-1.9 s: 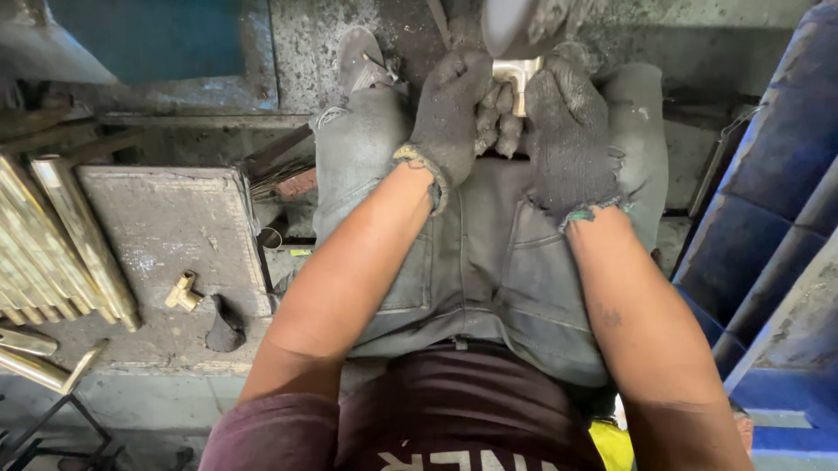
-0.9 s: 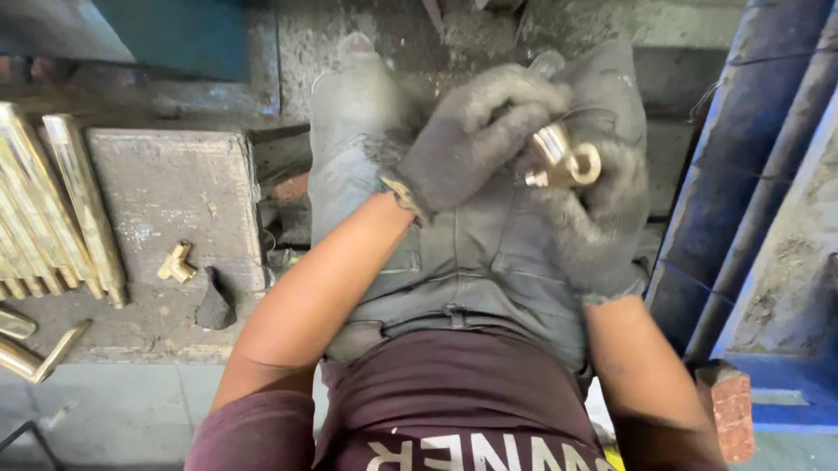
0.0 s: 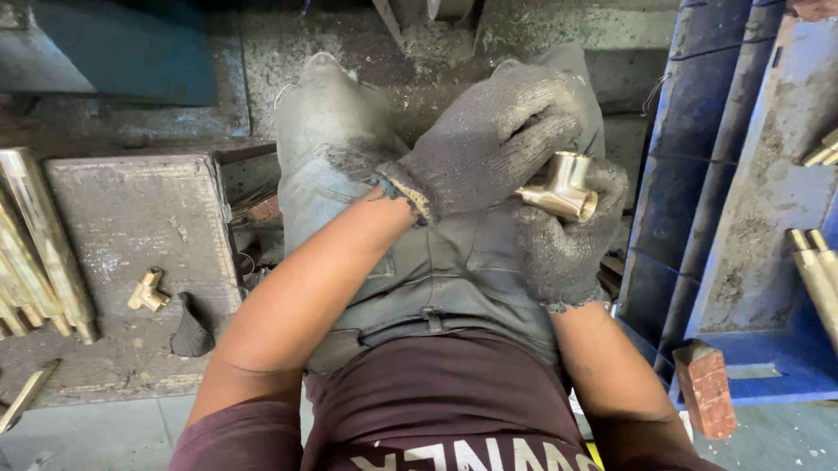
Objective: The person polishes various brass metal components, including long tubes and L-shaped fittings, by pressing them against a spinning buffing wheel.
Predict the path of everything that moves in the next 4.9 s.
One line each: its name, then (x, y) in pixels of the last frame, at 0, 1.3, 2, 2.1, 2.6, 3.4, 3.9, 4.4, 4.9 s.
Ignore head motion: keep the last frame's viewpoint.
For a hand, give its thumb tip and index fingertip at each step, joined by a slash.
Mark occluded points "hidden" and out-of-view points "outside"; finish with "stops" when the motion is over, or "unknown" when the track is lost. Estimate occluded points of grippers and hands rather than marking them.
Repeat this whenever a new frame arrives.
brass T-shaped fitting: (563, 194) (524, 66) (524, 68) (523, 68) (518, 67) (554, 171) (547, 184) (545, 190) (549, 179)
left hand: (562, 137)/(566, 114) (498, 64)/(504, 69) (497, 60)/(498, 78) (500, 61)/(498, 79) (501, 64)/(508, 78) (538, 128)/(544, 127) (539, 150)/(540, 139) (537, 155)/(541, 142) (526, 135)/(527, 126)
right hand: (523, 205)/(577, 175) (530, 78)/(528, 52) (537, 71)/(527, 72) (538, 65)/(528, 69) (539, 63)/(528, 71) (545, 198)/(552, 145) (526, 207)/(549, 154) (510, 215)/(557, 168) (538, 200)/(552, 157)

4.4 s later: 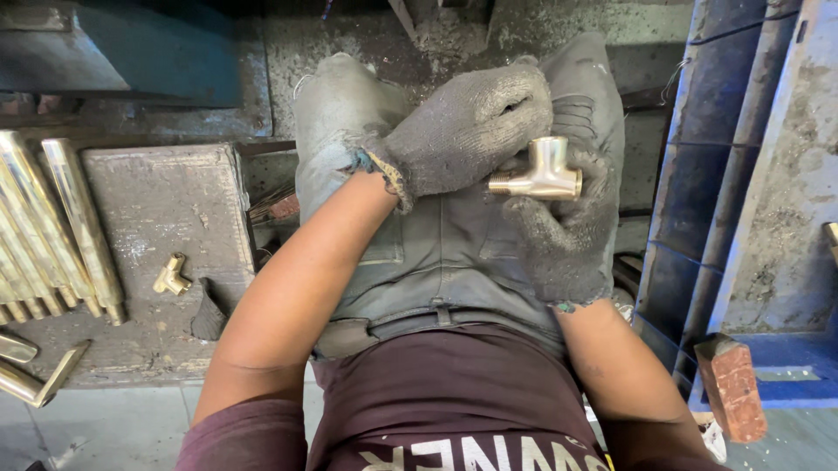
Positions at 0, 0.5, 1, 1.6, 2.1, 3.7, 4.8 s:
brass T-shaped fitting: (543, 175) (548, 165) (526, 164) (455, 146) (439, 40) (438, 47) (463, 46)
reddish polishing compound bar: hidden hidden hidden hidden (816, 3) outside hidden
left hand: (535, 140)/(538, 126) (523, 119)/(524, 112) (487, 196)/(497, 126) (439, 171)/(443, 123) (430, 67)/(426, 30) (429, 77)/(423, 36) (433, 72)/(458, 22)
right hand: (509, 203)/(556, 155) (537, 186)/(552, 144) (509, 195)/(526, 146) (500, 161)/(510, 124) (714, 37)/(769, 1) outside (495, 55)/(472, 59)

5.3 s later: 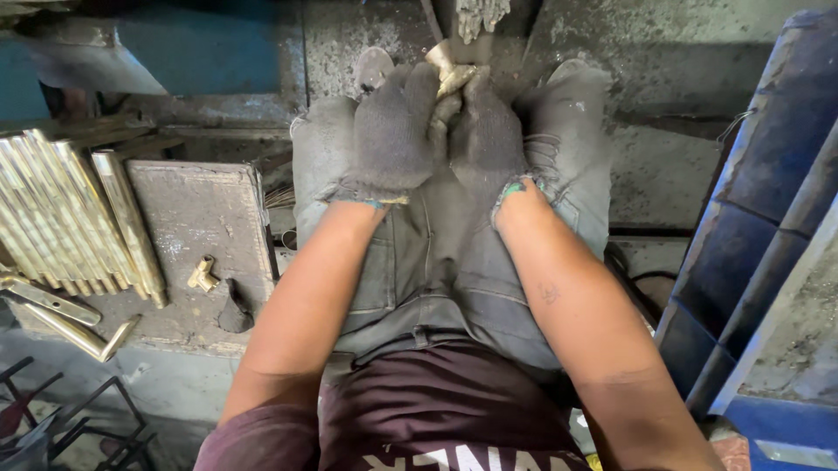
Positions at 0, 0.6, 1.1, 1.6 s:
left hand: (452, 101)/(435, 78) (461, 86)/(430, 77) (461, 87)/(430, 76) (449, 83)/(438, 82)
right hand: (483, 76)/(450, 86) (448, 99)/(451, 96) stops

